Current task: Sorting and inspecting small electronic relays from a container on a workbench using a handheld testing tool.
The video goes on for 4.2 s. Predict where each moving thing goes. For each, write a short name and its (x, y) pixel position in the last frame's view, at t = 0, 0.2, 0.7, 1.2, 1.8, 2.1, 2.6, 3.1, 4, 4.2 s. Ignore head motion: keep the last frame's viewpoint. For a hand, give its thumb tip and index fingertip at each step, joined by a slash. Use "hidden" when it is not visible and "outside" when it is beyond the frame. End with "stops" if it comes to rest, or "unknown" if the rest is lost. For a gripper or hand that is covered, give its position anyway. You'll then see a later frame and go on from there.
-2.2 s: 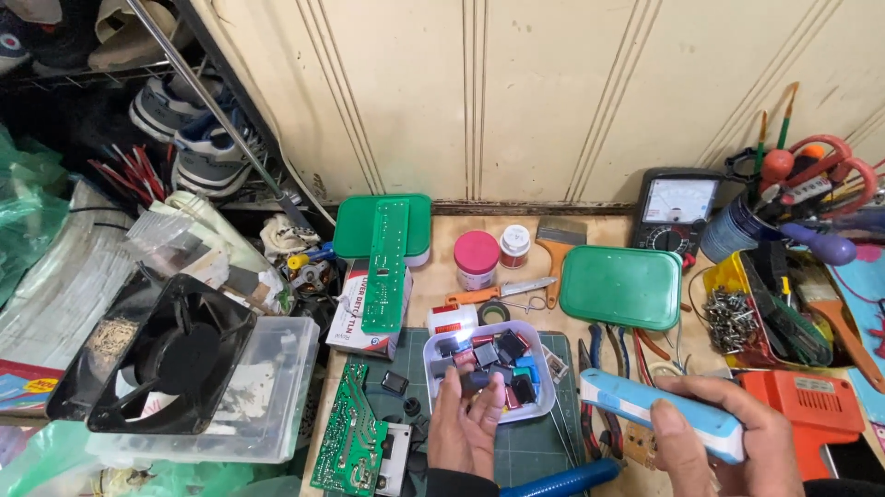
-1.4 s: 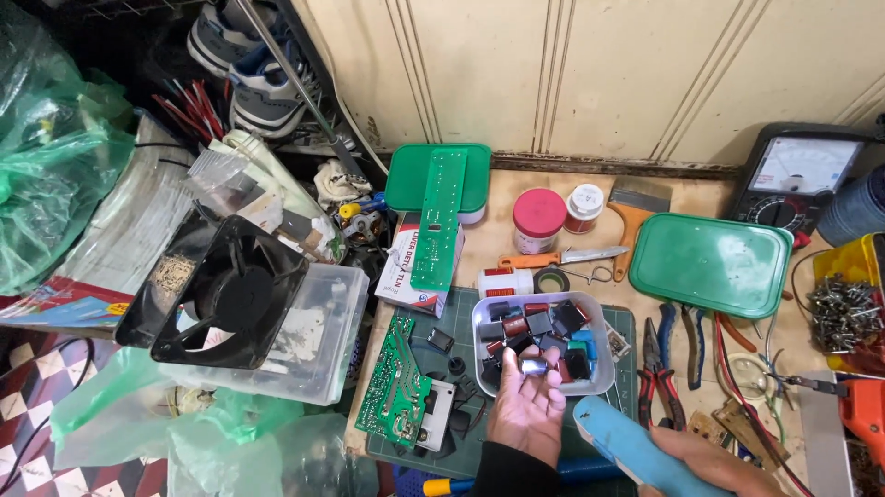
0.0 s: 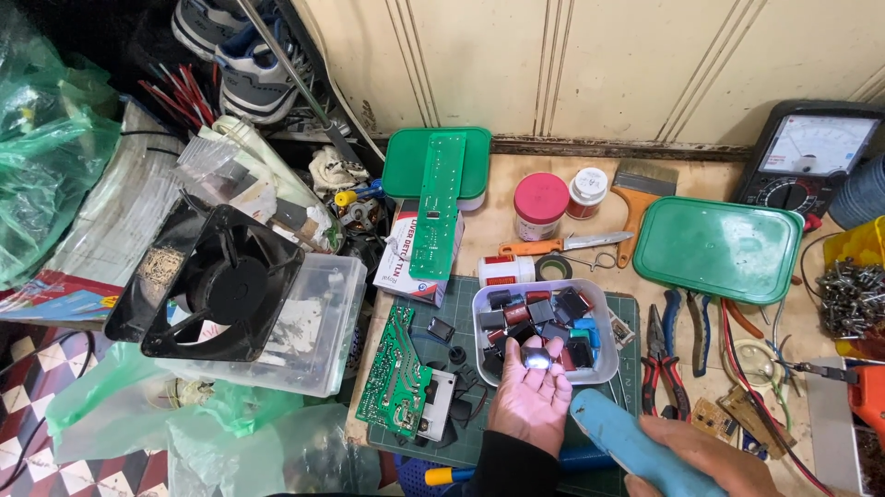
light blue handheld flashlight: (639, 447) (638, 447) (641, 446) (642, 445) (644, 445) (645, 445) (642, 446) (642, 445) (666, 443) (775, 421)
left hand: (508, 346)/(534, 340) (507, 346)/(532, 338) (508, 344)/(535, 340) (506, 344)/(533, 342) (504, 344)/(532, 342) (505, 345)/(532, 340) (506, 343)/(534, 343) (508, 341)/(538, 342) (507, 339)/(545, 340) (550, 344)/(555, 352)
right hand: (637, 488)/(642, 409) (636, 489)/(642, 410) (636, 482)/(645, 406) (638, 483)/(648, 405) (638, 481)/(650, 405) (636, 480)/(648, 402) (638, 483)/(648, 406) (638, 480)/(652, 406) (665, 496)/(674, 401) (746, 422)/(785, 390)

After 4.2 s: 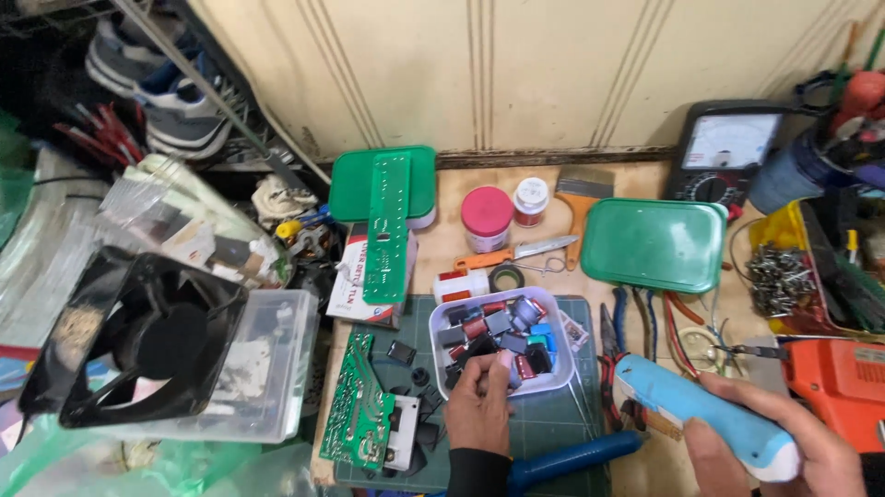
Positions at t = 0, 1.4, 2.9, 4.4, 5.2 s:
light blue handheld flashlight: (705, 413) (675, 428) (648, 432) (659, 421) (655, 413)
small black relay: (485, 378) (504, 351) hidden hidden hidden
left hand: (502, 358)/(510, 365) (513, 354)/(493, 346) (495, 383)/(486, 337) (532, 337)/(505, 316) (543, 366)/(515, 340)
right hand: (680, 418)/(712, 381) (658, 435)/(664, 393) (639, 445)/(652, 399) (652, 434)/(663, 394) (645, 424)/(657, 383)

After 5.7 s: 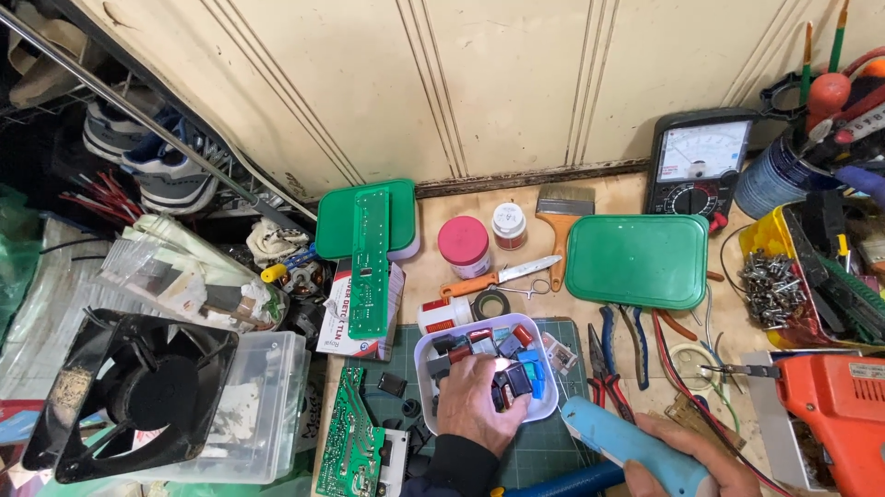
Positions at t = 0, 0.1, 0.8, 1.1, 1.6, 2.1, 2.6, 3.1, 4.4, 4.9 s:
light blue handheld flashlight: (636, 447) (637, 444) (631, 455) (629, 457) (611, 461) (616, 458) (617, 459) (619, 457) (624, 458) hidden
black rectangular relay: (517, 381) (517, 379) (487, 373) (491, 388) (487, 389) stops
left hand: (529, 395)/(499, 364) (528, 395)/(502, 363) (461, 360)/(504, 378) (468, 374)/(517, 401) (459, 382)/(512, 400) (459, 384)/(509, 401) (460, 385)/(510, 402) (458, 386)/(508, 402) (454, 384)/(504, 398) (453, 383)/(503, 396)
right hand: (622, 459)/(637, 413) (620, 457)/(636, 413) (630, 483)/(638, 417) (628, 488)/(637, 424) outside/(619, 430) outside/(622, 427) outside/(624, 427) outside/(627, 423) (639, 494)/(632, 420) unknown

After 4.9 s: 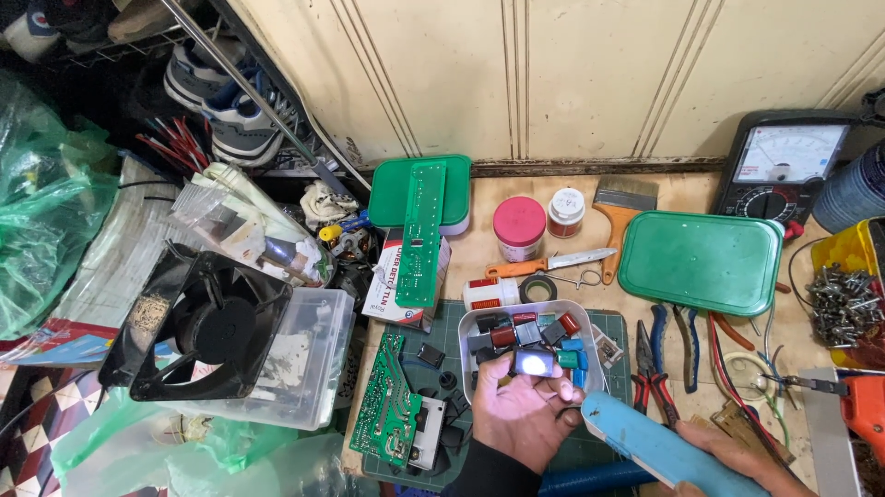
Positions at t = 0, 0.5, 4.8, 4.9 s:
left hand: (506, 355)/(557, 373) (513, 354)/(562, 364) (497, 340)/(531, 341) (499, 340)/(531, 343)

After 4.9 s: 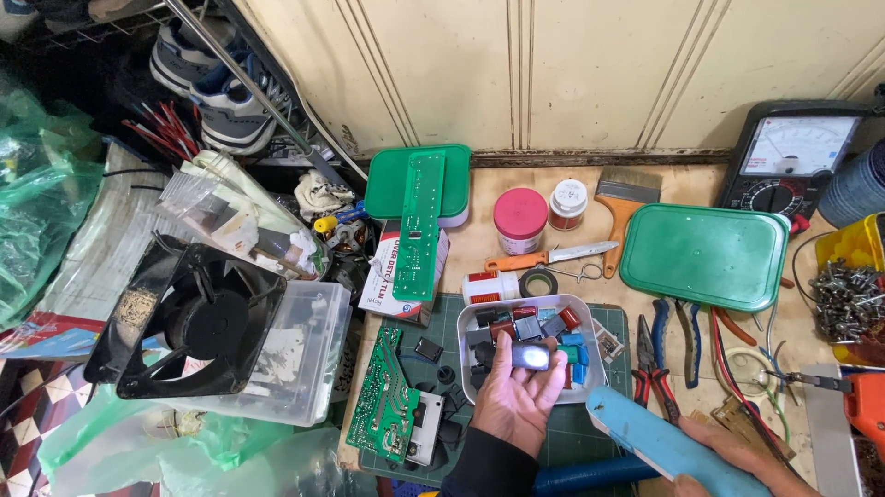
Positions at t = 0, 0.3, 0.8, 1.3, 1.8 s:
light blue handheld flashlight: (671, 446) (674, 447) (674, 450) (695, 411) (568, 433)
black rectangular relay: (531, 356) (532, 360) (530, 361) (522, 368) (439, 393)
left hand: (498, 338)/(530, 340) (500, 340)/(532, 340) (500, 342)/(531, 341) (491, 348)/(513, 351) (412, 385)/(431, 378)
right hand: (746, 475)/(750, 403) (674, 488)/(683, 411) (669, 483)/(682, 414) (723, 445)/(713, 429) (605, 408)/(534, 418)

